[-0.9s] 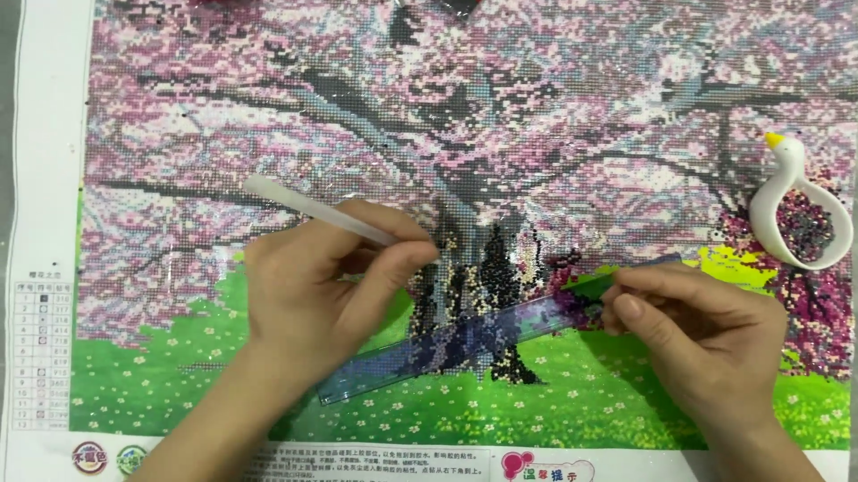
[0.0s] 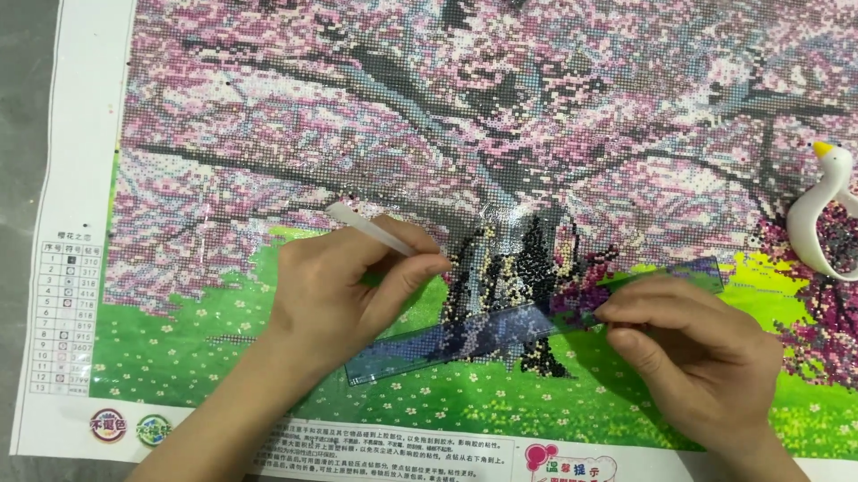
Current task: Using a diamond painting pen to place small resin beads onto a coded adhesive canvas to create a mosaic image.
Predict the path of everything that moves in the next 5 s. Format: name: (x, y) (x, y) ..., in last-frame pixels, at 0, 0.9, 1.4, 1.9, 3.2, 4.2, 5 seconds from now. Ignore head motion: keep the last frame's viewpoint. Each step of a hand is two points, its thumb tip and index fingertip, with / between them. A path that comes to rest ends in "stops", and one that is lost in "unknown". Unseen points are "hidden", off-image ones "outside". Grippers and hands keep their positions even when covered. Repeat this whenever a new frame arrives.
translucent white diamond painting pen: (391, 242) (401, 252) (472, 277) (560, 216) (568, 236) (614, 220) (389, 181)
transparent blue plastic ruler: (534, 321) (534, 321) (534, 321) (534, 321) (534, 321) (534, 321) (561, 302)
left hand: (445, 268)/(433, 250) (466, 284)/(458, 271) (540, 314)/(527, 310) (596, 247)/(581, 235) (598, 252)/(583, 243) (606, 293)/(559, 282) (443, 333)/(454, 322)
right hand: (612, 330)/(609, 313) (667, 321)/(663, 304) (570, 358)/(567, 336) (573, 345)/(578, 324) (575, 339)/(582, 320) (631, 329)/(637, 302) (653, 329)/(646, 307)

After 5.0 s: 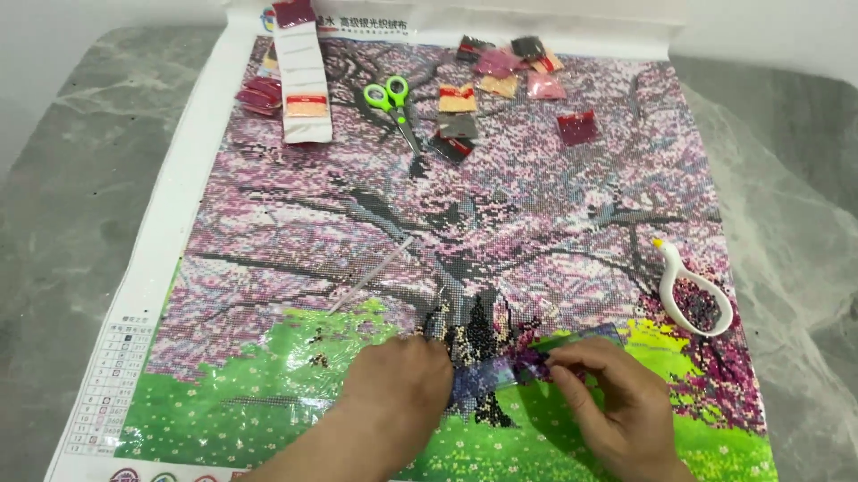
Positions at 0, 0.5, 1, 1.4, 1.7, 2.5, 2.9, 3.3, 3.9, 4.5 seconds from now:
transparent blue plastic ruler: (507, 370) (500, 371) (497, 357) (473, 333) (478, 334) (471, 335) (463, 335) (467, 328) (471, 332) (468, 344)
left hand: (410, 394)/(420, 387) (401, 394)/(419, 378) (432, 383)/(417, 365) (392, 343)/(422, 322) (455, 346)/(476, 333) (446, 349)/(430, 360) (476, 352)/(454, 368) (429, 349)/(417, 359) (428, 339)/(441, 312) (458, 354)/(434, 359)
right hand: (558, 375)/(551, 358) (553, 374)/(544, 356) (558, 380)/(555, 362) (505, 379)/(508, 367) (512, 365)/(511, 352) (508, 359)/(506, 340) (509, 357)/(505, 336) (508, 358)/(502, 336) (508, 362)/(509, 352) (548, 399)/(534, 385)

